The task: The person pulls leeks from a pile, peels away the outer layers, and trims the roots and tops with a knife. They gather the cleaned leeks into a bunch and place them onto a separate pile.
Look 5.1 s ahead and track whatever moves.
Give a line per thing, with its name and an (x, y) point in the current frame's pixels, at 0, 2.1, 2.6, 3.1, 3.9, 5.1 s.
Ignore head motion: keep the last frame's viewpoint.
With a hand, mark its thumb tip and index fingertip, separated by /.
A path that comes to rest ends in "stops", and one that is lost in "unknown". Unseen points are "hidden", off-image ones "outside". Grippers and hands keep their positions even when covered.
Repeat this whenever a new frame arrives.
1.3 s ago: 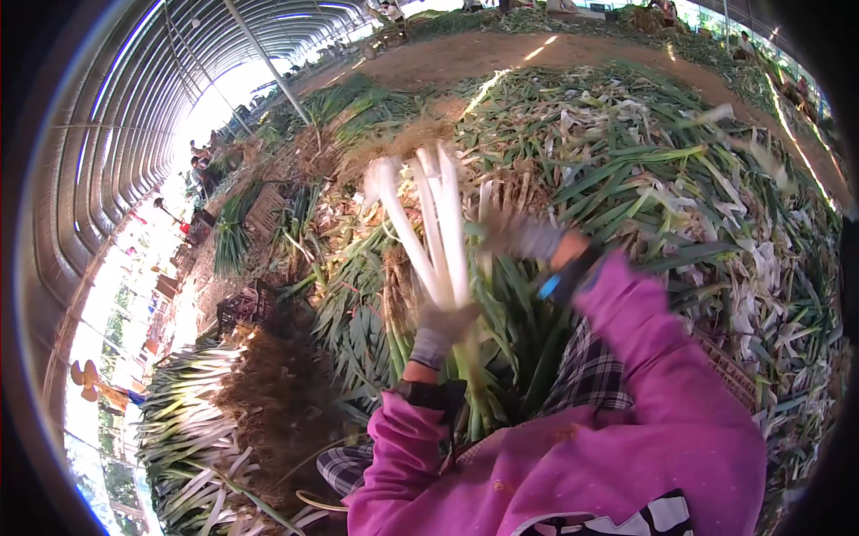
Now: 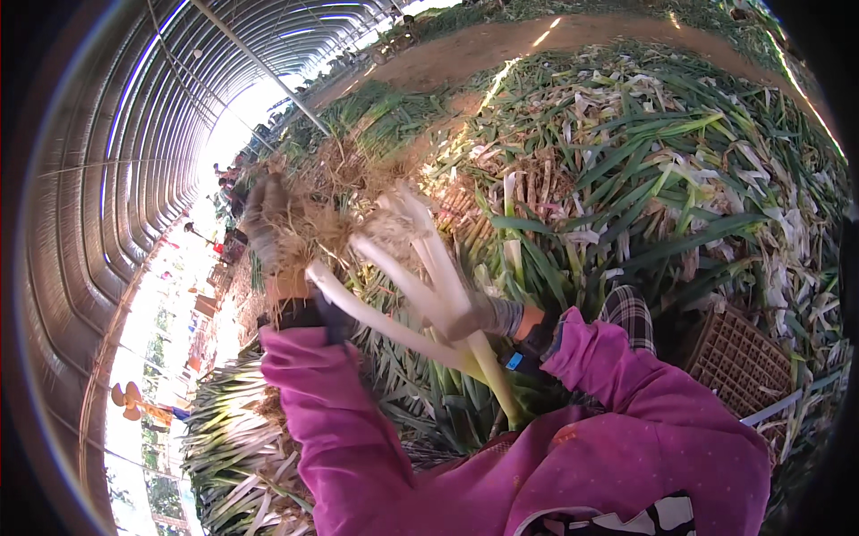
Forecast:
peeling tool with hose: hidden (495, 421) (510, 374) (464, 373) (441, 373) (495, 354)
loose leek leaf: hidden (429, 392) (460, 368) hidden hidden hidden
bunch of leeks: hidden hidden hidden hidden (477, 305) (509, 320)
left hand: (303, 220)/(276, 210) outside (511, 389)/(503, 378) (462, 401)/(449, 386) (448, 397)/(434, 379) (500, 388)/(489, 366)
right hand: (443, 333)/(432, 317) (487, 310)/(493, 276) (484, 343)/(463, 323) (556, 226)/(557, 215) (595, 293)/(598, 288) (519, 332)/(530, 320)

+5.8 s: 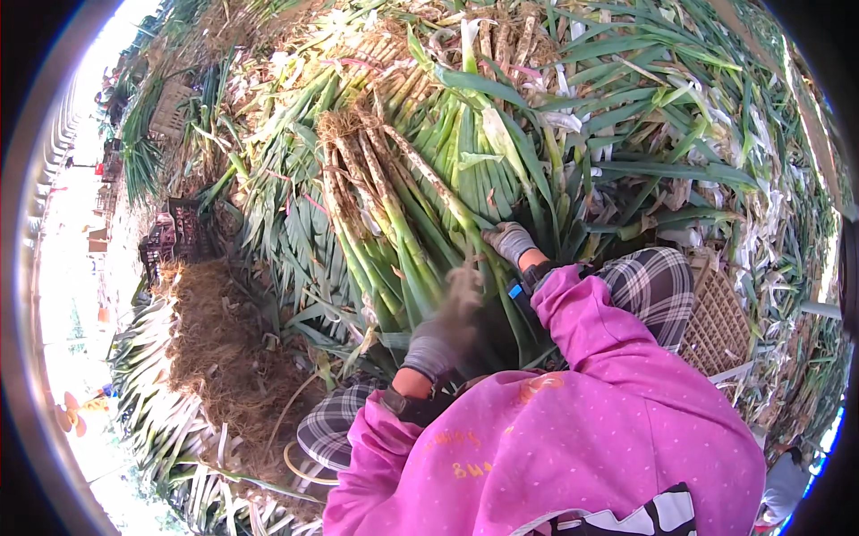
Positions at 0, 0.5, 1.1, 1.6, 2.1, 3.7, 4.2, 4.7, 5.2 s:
peeling tool with hose: (464, 279) (448, 254) (420, 207) (401, 212) (390, 278) (381, 259) (400, 256) (362, 193) (364, 193)
bunch of leeks: (481, 244) (476, 222) (482, 262) (473, 264) (566, 222) (427, 262) (441, 271) (436, 282) (445, 282)
left hand: (473, 323)/(459, 292) (455, 297)/(441, 268) (433, 233)/(415, 226) (419, 235)/(411, 219) (407, 327)/(409, 297) (394, 295)/(379, 272) (406, 295)/(389, 273) (364, 202)/(356, 206) (364, 209)/(359, 204)
right hand: (483, 230)/(496, 224) (475, 246)/(484, 221) (483, 281)/(495, 257) (479, 281)/(489, 255) (555, 171)/(551, 173) (421, 271)/(435, 249) (435, 279)/(447, 260) (436, 294)/(445, 275) (447, 296)/(455, 275)

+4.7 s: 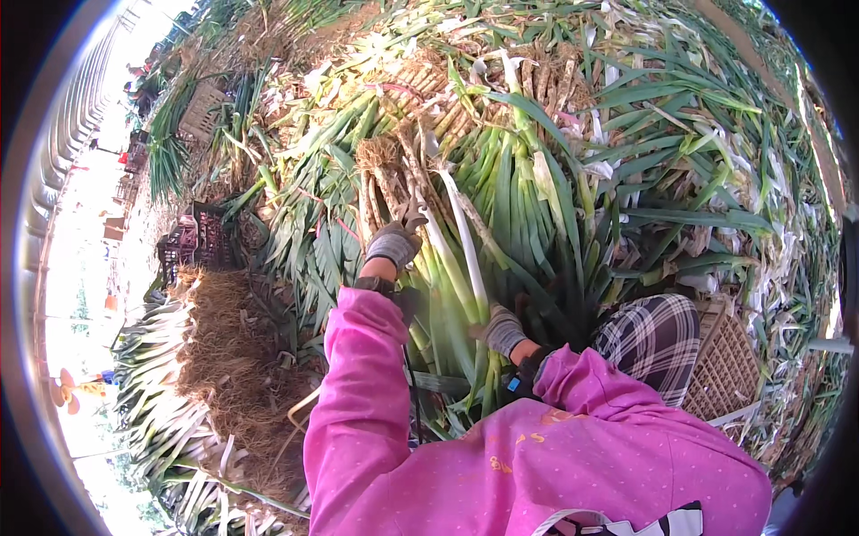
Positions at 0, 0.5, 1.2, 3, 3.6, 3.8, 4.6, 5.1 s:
peeling tool with hose: (409, 217) (411, 218) (406, 271) (398, 253) (444, 349) (436, 337) (524, 322) (537, 305)
bunch of leeks: (479, 315) (488, 313) (543, 283) (456, 286) (560, 287) (549, 288) (594, 288) (596, 298)
left hand: (412, 227)/(403, 229) (412, 234)/(406, 228) (417, 304)/(407, 285) (398, 272)/(408, 255) (419, 381)/(428, 366) (430, 374)/(430, 344) (505, 365)/(500, 332) (526, 357)/(524, 329)
right hand: (473, 325)/(483, 308) (483, 328)/(491, 309) (538, 290)/(532, 275) (447, 306)/(445, 302) (580, 281)/(546, 277) (578, 274)/(534, 254) (606, 291)/(575, 277) (607, 303)/(571, 288)

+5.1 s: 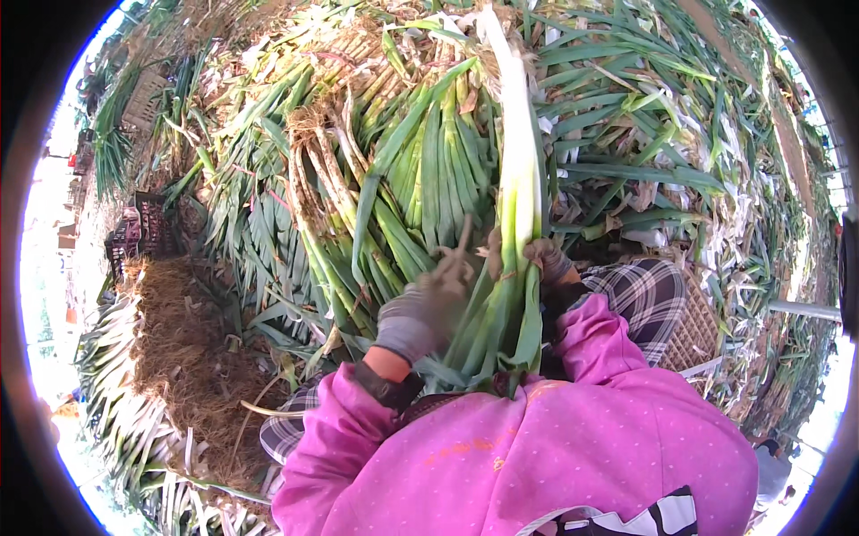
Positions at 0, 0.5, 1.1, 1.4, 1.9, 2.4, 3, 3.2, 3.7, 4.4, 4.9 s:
peeling tool with hose: (456, 261) (380, 312) (403, 271) (390, 216) (379, 139) (374, 245) (368, 179) (351, 193) (354, 190) hidden hidden
bunch of leeks: (518, 248) (450, 236) (447, 242) (448, 236) (441, 235) (436, 236) (419, 231) (413, 234) (406, 241) (373, 259) (424, 324)
left hand: (451, 316)/(446, 288) (390, 357)/(366, 324) (405, 309)/(398, 287) (395, 250)/(377, 225) (383, 168)/(369, 154) (366, 278)/(357, 266) (363, 200)/(358, 179) (350, 234)/(340, 202) (343, 218)/(343, 187) (405, 205)/(382, 178) (454, 309)/(429, 269)
right hand: (530, 252)/(491, 240) (455, 233)/(428, 231) (458, 242)/(436, 237) (460, 243)/(433, 234) (459, 246)/(433, 243) (451, 241)/(429, 239) (442, 251)/(428, 250) (436, 254)/(423, 256) (421, 267)/(412, 269) (380, 335)/(381, 292) (436, 69)/outside

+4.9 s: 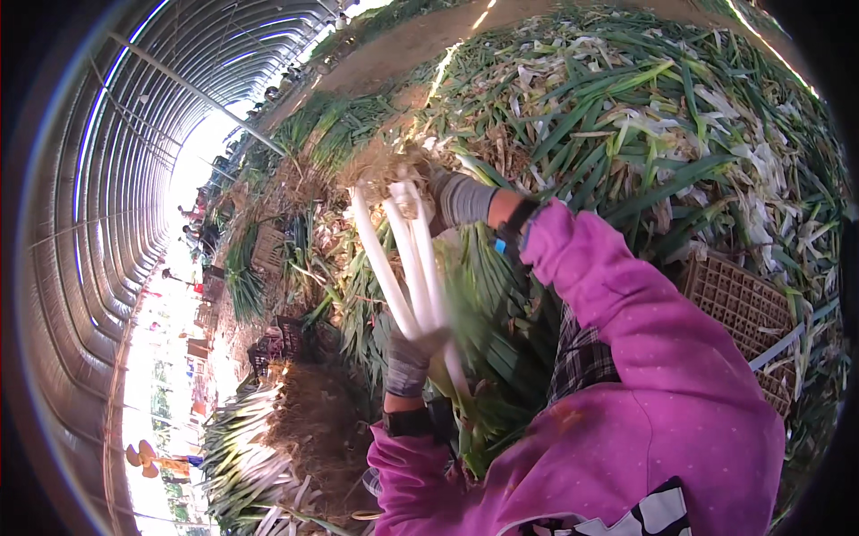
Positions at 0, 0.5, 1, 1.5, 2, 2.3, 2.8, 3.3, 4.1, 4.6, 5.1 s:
peeling tool with hose: hidden hidden hidden hidden hidden hidden (435, 394) (435, 394) (435, 394) (451, 376) (440, 375)
bunch of leeks: (436, 342) (429, 374) (421, 357) (291, 454) (299, 442) (294, 397) outside hidden hidden hidden hidden
outer leek leaves: (459, 275) (522, 145) hidden hidden hidden hidden hidden hidden hidden hidden hidden
leek: hidden hidden hidden hidden hidden hidden hidden hidden hidden (468, 326) (474, 349)
left hand: (448, 330)/(437, 314) (446, 359)/(435, 345) (398, 315)/(397, 297) (120, 408)/(120, 385) (154, 405)/(140, 386) (129, 338)/(126, 344) unknown
right hand: (420, 215)/(400, 171) (530, 17)/(523, 20) (364, 313)/(356, 284) (389, 412)/(352, 402) (556, 155)/(546, 138) (393, 381)/(392, 375) (430, 328)/(416, 309) (411, 353)/(403, 345) (491, 314)/(490, 304) (472, 342)/(475, 336) (480, 358)/(485, 343)

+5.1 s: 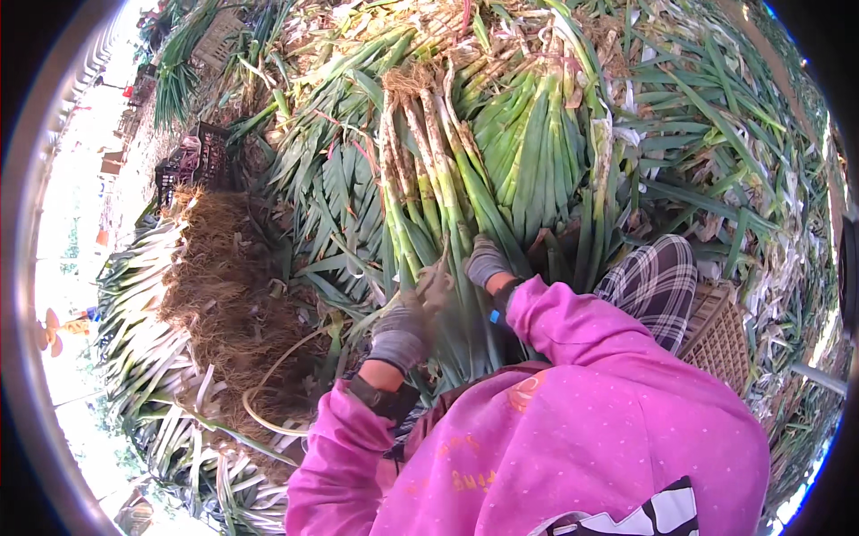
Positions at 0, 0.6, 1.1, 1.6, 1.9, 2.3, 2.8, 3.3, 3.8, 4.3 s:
peeling tool with hose: (434, 281) (447, 287) (431, 187) (448, 215) (418, 149) (419, 150) (430, 227) (461, 216) (443, 158) (438, 103)
leek: (462, 241) (462, 245) (470, 240) (476, 234) (469, 243) (476, 245) (523, 217) (570, 181) (528, 171) (642, 111)
left hand: (439, 314)/(417, 293) (460, 315)/(441, 302) (433, 201)/(414, 198) (450, 235)/(438, 216) (421, 167)/(419, 151) (424, 157)/(409, 151) (424, 255)/(411, 240) (461, 219)/(442, 212) (439, 172)/(437, 165) (444, 114)/(427, 107)
right hand: (467, 257)/(477, 238) (461, 260)/(482, 229) (470, 258)/(475, 236) (475, 252)/(482, 231) (470, 268)/(479, 244) (477, 268)/(487, 247) (530, 222)/(520, 211) (558, 181)/(566, 166) (507, 163)/(519, 149) (627, 100)/(636, 90)

